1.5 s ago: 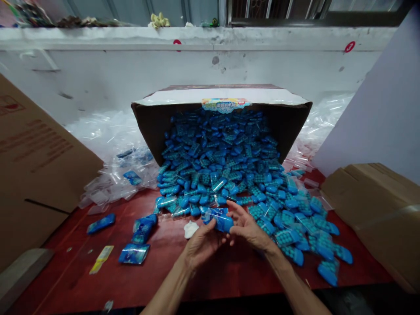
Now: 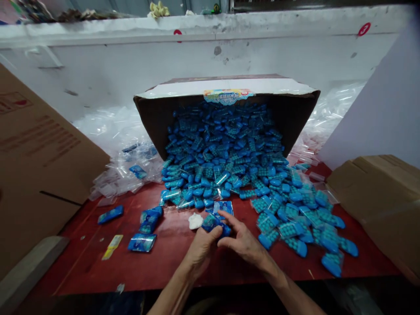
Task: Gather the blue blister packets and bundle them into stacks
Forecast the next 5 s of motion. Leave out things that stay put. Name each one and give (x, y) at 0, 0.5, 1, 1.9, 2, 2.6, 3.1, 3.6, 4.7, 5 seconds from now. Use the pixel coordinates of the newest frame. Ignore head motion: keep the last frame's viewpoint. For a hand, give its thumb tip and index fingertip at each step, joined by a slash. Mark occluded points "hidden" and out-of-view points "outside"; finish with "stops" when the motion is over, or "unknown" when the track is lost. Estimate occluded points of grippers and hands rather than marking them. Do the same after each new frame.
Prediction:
blue blister packet: (215, 226) (189, 223) (165, 222) (123, 220) stops
blue blister packet: hidden hidden hidden hidden hidden hidden hidden (247, 197) (231, 216) (232, 215)
left hand: (222, 227)/(224, 217) (196, 224)/(197, 220) unknown
right hand: (221, 243)/(218, 212) (241, 245)/(237, 218) (247, 215)/(243, 204) (227, 205)/(225, 207) (226, 205)/(223, 205) (226, 200)/(224, 205) (236, 196)/(238, 201) (244, 201)/(243, 195) (231, 220)/(227, 209) (232, 219)/(228, 208)

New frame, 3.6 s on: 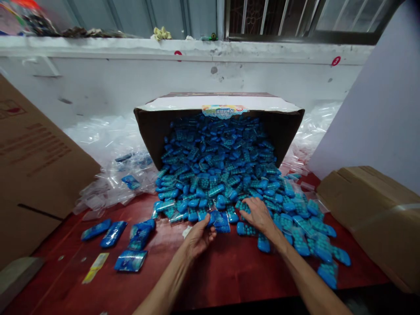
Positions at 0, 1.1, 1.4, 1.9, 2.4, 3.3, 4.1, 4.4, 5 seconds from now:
blue blister packet: (243, 207) (229, 227) (229, 226) (232, 230) (234, 233) (237, 234) (232, 235) (229, 233) (225, 224)
left hand: (211, 214)/(212, 221) (217, 219)/(219, 221) (219, 221)/(215, 220) (216, 220)/(217, 224) (218, 222)/(217, 227) (218, 226)/(217, 232) (220, 226)/(220, 223) (222, 224)/(217, 216) (218, 213)/(218, 214)
right hand: (241, 211)/(240, 206) (228, 231)/(224, 219) (229, 231)/(225, 219) (230, 236)/(226, 223) (232, 239)/(228, 226) (236, 241)/(230, 230) (231, 240)/(227, 228) (229, 238)/(224, 228) (230, 225)/(231, 220)

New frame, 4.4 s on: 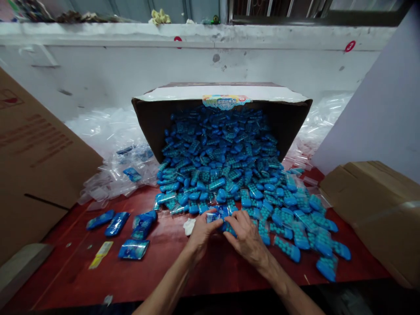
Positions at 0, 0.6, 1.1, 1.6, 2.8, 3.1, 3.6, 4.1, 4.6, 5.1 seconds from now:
blue blister packet: (228, 227) (224, 217) (223, 219) (224, 222) (218, 226) (218, 226) (217, 218) (215, 218) (218, 218) (219, 218)
left hand: (222, 217)/(216, 210) (218, 207)/(218, 208) (220, 218)/(223, 214) (222, 226)/(230, 221) (219, 233)/(227, 225) (220, 229)/(228, 230) (220, 222)/(223, 216) unknown
right hand: (228, 231)/(223, 221) (229, 218)/(230, 214) (231, 227)/(228, 213) (228, 244)/(221, 204) (223, 247)/(218, 213) (223, 245)/(218, 213) (224, 231)/(226, 217) (221, 227)/(226, 218) (225, 227)/(229, 218) (225, 228)/(230, 218)

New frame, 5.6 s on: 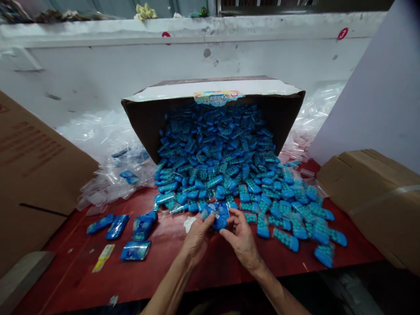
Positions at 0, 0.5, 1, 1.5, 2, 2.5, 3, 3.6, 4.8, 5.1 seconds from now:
blue blister packet: (217, 216) (218, 217) (219, 218) (219, 219) (215, 222) (214, 224) (176, 220) (132, 216) stops
left hand: (214, 213)/(219, 212) (214, 213)/(220, 211) (220, 214)/(224, 213) (221, 215)/(223, 210) (216, 221)/(219, 221) (212, 224)/(217, 222) unknown
right hand: (223, 229)/(230, 210) (222, 229)/(224, 205) (220, 234)/(223, 205) (221, 232)/(221, 211) (220, 234)/(219, 218) (219, 229)/(219, 221) (221, 212)/(218, 210) (222, 208)/(222, 210) (222, 211)/(222, 215) (218, 210)/(218, 208)

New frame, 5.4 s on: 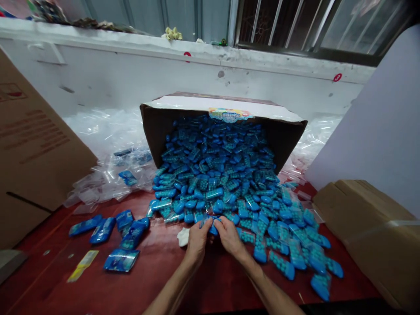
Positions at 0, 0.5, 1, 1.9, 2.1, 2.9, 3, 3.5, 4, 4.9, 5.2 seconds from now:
blue blister packet: hidden hidden hidden hidden hidden (238, 217) (236, 219) (228, 233) (226, 236) (225, 234) (229, 233)
left hand: (213, 218)/(211, 224) (210, 219)/(209, 227) (206, 221)/(206, 228) (208, 220)/(209, 228) (211, 220)/(214, 227) (205, 220)/(203, 230) (205, 220)/(203, 230) (206, 220)/(205, 228) (206, 220)/(206, 228) (205, 219)/(208, 224) (203, 220)/(203, 222)
right hand: (215, 220)/(217, 229) (233, 210)/(236, 211) (241, 214)/(241, 207) (219, 226)/(219, 211) (221, 224)/(221, 209) (241, 221)/(238, 212) (237, 225)/(232, 213) (231, 239)/(221, 226) (229, 241)/(221, 228) (228, 239)/(222, 227) (230, 237)/(225, 224)

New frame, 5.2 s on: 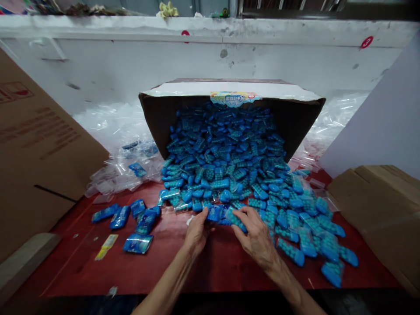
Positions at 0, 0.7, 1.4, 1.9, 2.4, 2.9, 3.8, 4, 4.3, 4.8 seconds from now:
blue blister packet: (236, 220) (229, 226) (224, 224) (227, 224) (226, 223) (165, 209) (169, 222) stops
blue printed plastic sleeve: hidden hidden hidden hidden hidden (225, 214) (226, 225) (225, 225) (223, 223) (221, 218)
left hand: (209, 208)/(210, 210) (212, 210)/(213, 215) (221, 215)/(224, 213) (229, 230)/(237, 219) (233, 230)/(239, 221) (160, 210)/(176, 205) (220, 223)/(223, 216) (221, 223)/(223, 214) (221, 218)/(217, 207) (226, 219)/(225, 224)
right hand: (236, 225)/(231, 212) (233, 234)/(226, 222) (231, 230)/(225, 216) (237, 243)/(232, 200) (236, 235)/(236, 206) (237, 218)/(233, 213) (226, 219)/(226, 215) (226, 219)/(225, 217) (228, 215)/(228, 218) (228, 214)/(226, 214)

